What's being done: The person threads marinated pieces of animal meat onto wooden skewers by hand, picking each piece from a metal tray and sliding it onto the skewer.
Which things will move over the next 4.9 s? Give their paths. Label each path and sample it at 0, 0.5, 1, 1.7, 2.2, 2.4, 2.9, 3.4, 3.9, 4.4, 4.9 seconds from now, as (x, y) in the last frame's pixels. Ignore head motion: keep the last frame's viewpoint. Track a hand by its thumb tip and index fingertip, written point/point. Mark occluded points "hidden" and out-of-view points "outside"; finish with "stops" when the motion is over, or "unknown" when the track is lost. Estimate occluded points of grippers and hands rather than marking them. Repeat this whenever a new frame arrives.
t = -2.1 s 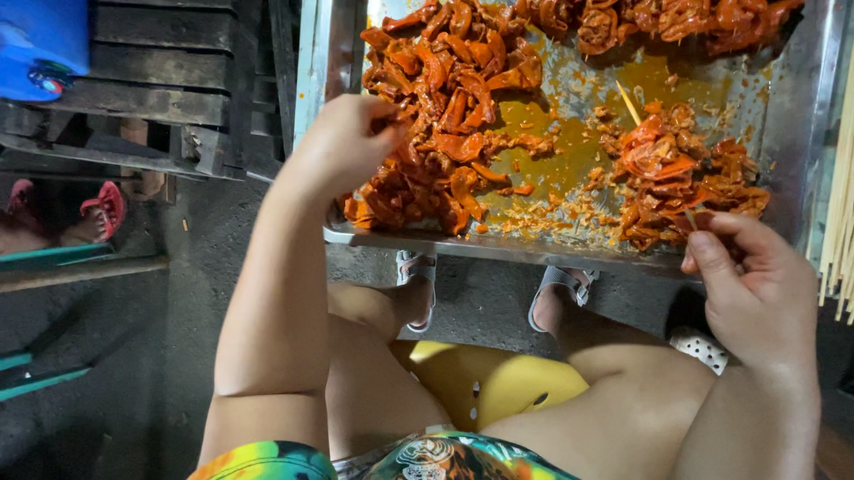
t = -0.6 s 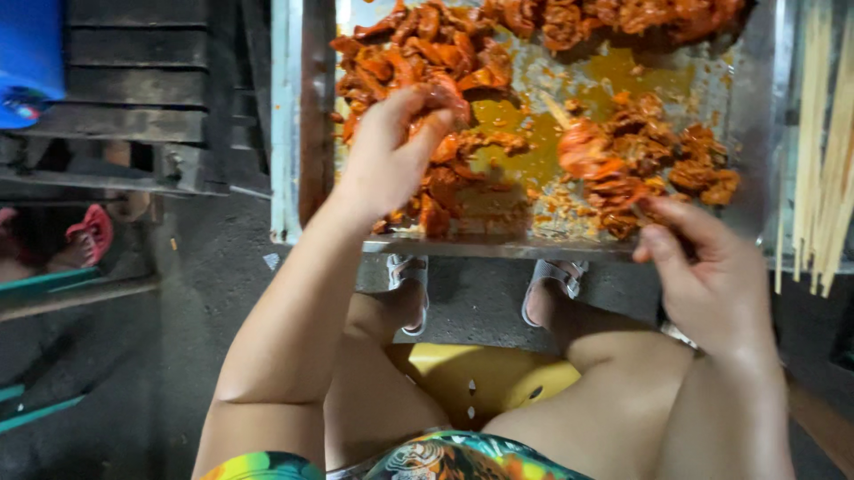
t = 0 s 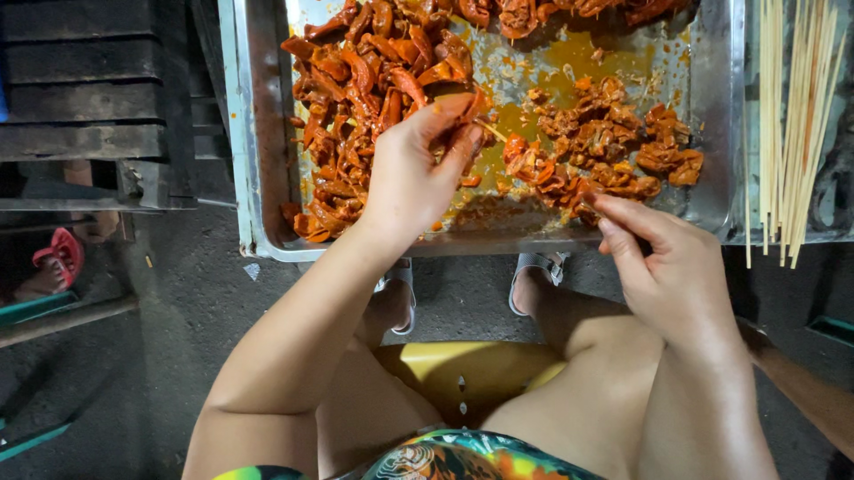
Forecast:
wooden skewer loaded with meat: (550, 175) (634, 118) (647, 111) (588, 162) (580, 168) (573, 163) (574, 152) (577, 151) (577, 147) (589, 141) (579, 143)
orange marinated meat strip: (474, 107) (614, 82) (634, 68) (554, 131) (538, 134) (539, 123) (542, 113) (541, 114) (550, 113) (562, 107) (519, 62)
crumpled marinated meat piece: hidden hidden (582, 168) (502, 100) (509, 103) (522, 112) (527, 108) (527, 106) (537, 105) (554, 92) (547, 94)
left hand: (478, 130)/(477, 97) (519, 170)/(537, 127) (562, 162)/(565, 153) (486, 94)/(485, 66) (497, 100)/(495, 78) (510, 104)/(506, 85) (512, 96)/(496, 71) (515, 92)/(495, 89) (517, 97)/(523, 76) (513, 125)/(508, 72) (503, 93)/(500, 68)
right hand: (605, 220)/(602, 196) (686, 204)/(690, 184) (702, 201)/(708, 177) (654, 229)/(651, 205) (643, 228)/(639, 202) (632, 226)/(629, 201) (634, 219)/(633, 194) (639, 222)/(634, 196) (639, 219)/(636, 194) (645, 216)/(643, 191) (636, 221)/(634, 195)

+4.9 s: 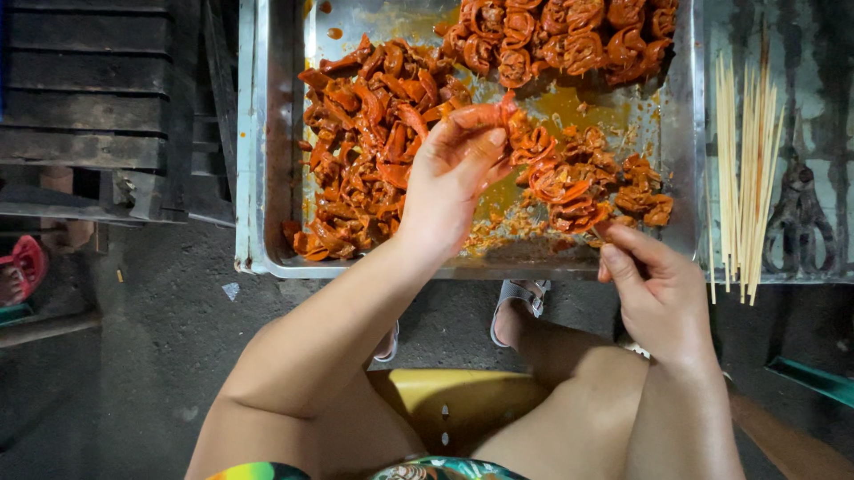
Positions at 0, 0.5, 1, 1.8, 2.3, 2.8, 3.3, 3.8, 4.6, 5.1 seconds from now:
wooden skewer loaded with meat: (558, 184) (556, 185) (557, 189) (554, 173) (549, 174) (604, 130) outside (625, 32) stops
thin wooden skewer: hidden hidden hidden hidden hidden hidden hidden hidden (758, 122) (670, 97)
orange marinated meat strip: (510, 112) (508, 115) (531, 137) (534, 112) (522, 116) (584, 64) hidden hidden hidden hidden
crumpled marinated meat piece: (531, 140) (531, 144) (532, 151) (536, 124) (531, 128) (586, 75) hidden hidden hidden hidden
left hand: (495, 137)/(492, 116) (494, 140)/(490, 120) (507, 152)/(517, 132) (548, 151)/(562, 102) (562, 134)/(559, 168) (526, 149)/(514, 92) (525, 213)/(526, 179) (526, 223)/(528, 189) (528, 224)/(531, 193) (492, 207)/(500, 185)
right hand: (608, 255)/(607, 232) (607, 254)/(604, 234) (603, 256)/(604, 235) (587, 251)/(582, 247) (574, 254)/(570, 245) (645, 220)/(642, 202) (768, 26)/(762, 24) outside (779, 165)/(791, 166) (663, 177)/(658, 154)

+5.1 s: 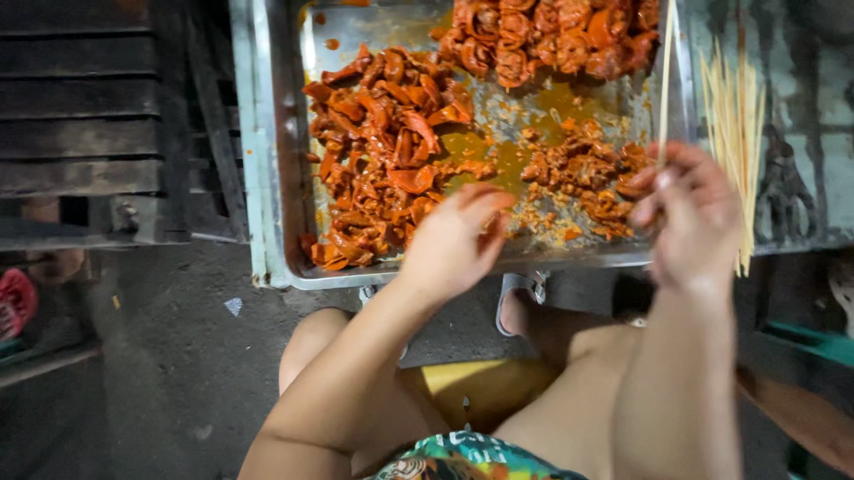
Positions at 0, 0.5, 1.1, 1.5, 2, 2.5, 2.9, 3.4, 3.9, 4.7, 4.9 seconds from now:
thin wooden skewer: (664, 100) (607, 159) (580, 155) (570, 155) (529, 171) (524, 187) (532, 184) (576, 176) (601, 165) (546, 190) (545, 194)
curved marinated meat strip: hidden hidden hidden (396, 97) (411, 125) (458, 117) (470, 124) (554, 149) (587, 141) (521, 178) (522, 179)
folded marinated meat piece: hidden hidden hidden hidden hidden hidden hidden hidden (506, 161) (486, 143) (483, 143)
left hand: (500, 220)/(506, 198) (405, 141)/(416, 131) (364, 168)/(360, 126) (405, 116)/(393, 109) (409, 126)/(408, 115) (454, 143)/(451, 126) (465, 150)/(473, 121) (522, 174)/(533, 141) (501, 168)/(507, 159) (479, 140)/(471, 117) (471, 138)/(470, 120)
right hand: (663, 178)/(657, 155) (619, 200)/(606, 197) (599, 202)/(586, 198) (594, 205)/(582, 198) (572, 222)/(554, 196) (562, 228)/(551, 201) (565, 227)/(556, 198) (609, 223)/(601, 194) (631, 219)/(626, 191) (590, 238)/(575, 210) (590, 240)/(572, 210)

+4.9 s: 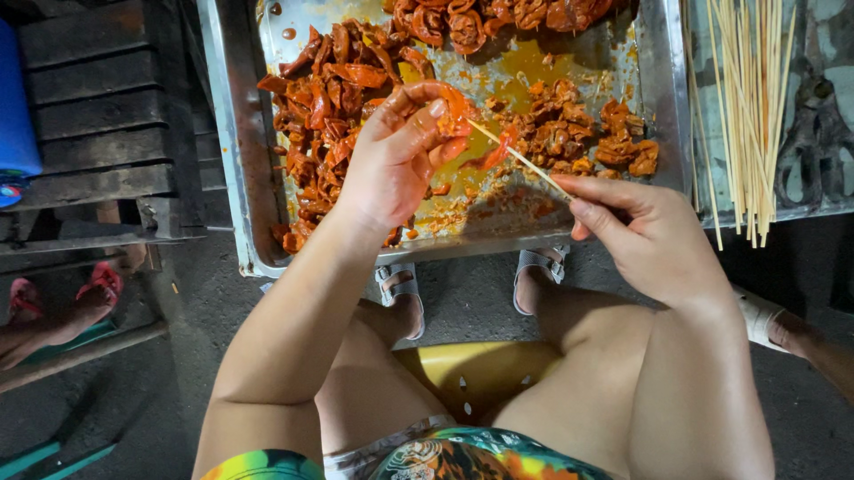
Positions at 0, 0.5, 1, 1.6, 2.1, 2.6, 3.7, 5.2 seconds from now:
thin wooden skewer: (526, 161) (522, 159) (555, 131) (599, 102) (607, 99) (613, 99) (558, 136) (553, 136)
curved marinated meat strip: (499, 148) (496, 138) (534, 111) (582, 78) (592, 80) (599, 79) (534, 122) (534, 116)
folded marinated meat piece: (451, 113) (466, 105) (524, 100) (577, 62) (587, 61) (595, 59) (523, 112) (524, 106)
small marinated meat chunk: hidden hidden hidden hidden (512, 134) (511, 87) (507, 90) (501, 84)
left hand: (434, 110)/(436, 91) (458, 123)/(452, 107) (453, 121)/(457, 109) (505, 124)/(515, 111) (489, 131)/(511, 120) (508, 96)/(515, 83) (501, 104)/(510, 69) (491, 90)/(491, 68)
right hand: (578, 209)/(558, 177) (566, 204)/(551, 176) (598, 188)/(589, 157) (638, 170)/(634, 139) (643, 172)/(639, 139) (646, 172)/(642, 138) (610, 192)/(597, 164) (601, 191)/(593, 162)

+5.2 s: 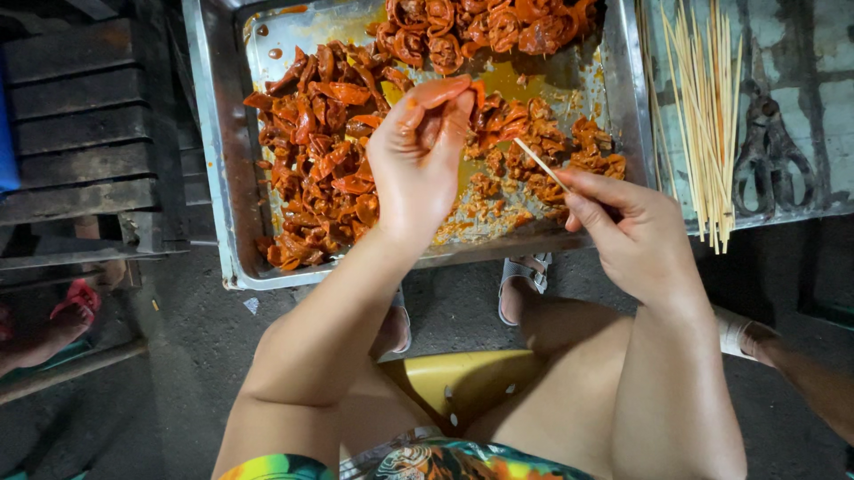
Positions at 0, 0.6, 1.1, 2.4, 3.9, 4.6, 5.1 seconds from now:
thin wooden skewer: (526, 149) (524, 153) (502, 140) (519, 127) (498, 148) (506, 151) (488, 159)
curved marinated meat strip: (507, 131) (527, 159) (500, 143) (541, 160) (526, 175) (530, 173) (517, 184)
folded marinated meat piece: (498, 121) (523, 144) (492, 128) (534, 149) (519, 165) (521, 165) (508, 176)
small marinated meat chunk: (475, 101) (519, 133) (482, 117) (530, 138) (512, 157) (516, 159) (501, 168)
long marinated meat strip: hidden hidden hidden (298, 251) (298, 251) (331, 234) (372, 158)
left hand: (467, 106)/(466, 86) (495, 131)/(484, 77) (473, 118)/(479, 111) (353, 161)/(348, 124) (398, 139)/(415, 108) (323, 250)/(315, 241) (373, 144)/(361, 117)
right hand: (570, 201)/(563, 174) (553, 197)/(549, 187) (554, 199)/(547, 196) (569, 194)/(568, 186) (560, 204)/(555, 187) (563, 208)/(562, 188) (554, 213)/(547, 192)

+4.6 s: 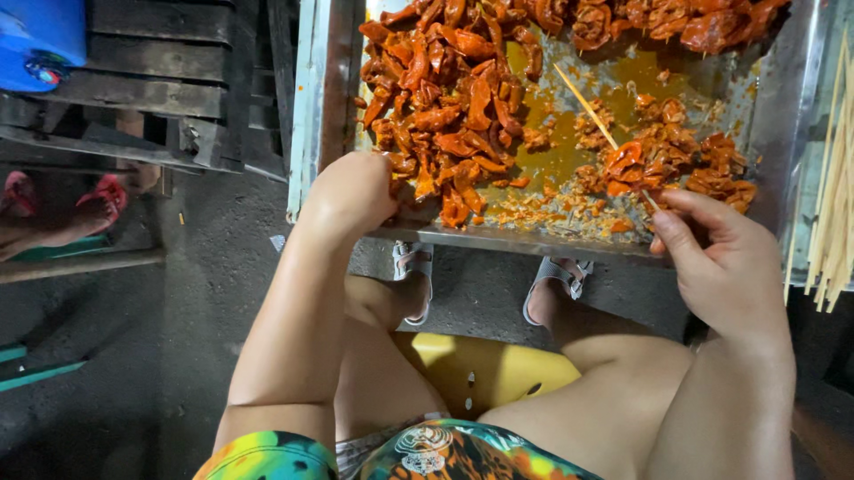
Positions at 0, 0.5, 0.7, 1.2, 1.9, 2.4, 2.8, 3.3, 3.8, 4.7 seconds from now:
thin wooden skewer: (614, 144) (598, 148) (581, 162) (587, 161) (775, 125) (750, 130) (673, 163) (625, 174) stops
curved marinated meat strip: (632, 173) (622, 183) (605, 191) (611, 190) (777, 178) (762, 184) (702, 210) (669, 222) (660, 218) (655, 212)
folded marinated meat piece: (626, 163) (614, 172) (597, 180) (603, 179) (772, 163) (756, 168) (693, 195) (660, 209) (650, 206) (644, 200)
small marinated meat chunk: (622, 155) (609, 161) (593, 171) (597, 170) (775, 148) (753, 154) (689, 184) (652, 199) (644, 198) (638, 191)
long marinated meat strip: (398, 187) (494, 116) (510, 104) (527, 97) (757, 45) (701, 59) (609, 113) (581, 136) (572, 136) (587, 140)
crumpled marinated meat piece: hidden hidden hidden hidden (655, 143) (607, 129) (559, 112) (557, 105) (566, 115) (581, 117)
left hand: (381, 202)/(374, 189) (486, 100)/(480, 67) (504, 102)/(501, 80) (526, 119)/(526, 86) (652, 161)/(648, 138) (605, 132)/(618, 105) (547, 106)/(561, 82) (541, 99)/(542, 77) (557, 114)/(545, 89) (549, 105)/(543, 89)
right hand: (661, 220)/(662, 199) (657, 224)/(652, 200) (650, 229)/(645, 204) (651, 224)/(647, 201) (806, 227)/(814, 202) (790, 235)/(795, 211) (738, 253)/(736, 228) (704, 258)/(700, 233) (696, 259)/(692, 235) (685, 251)/(683, 228)

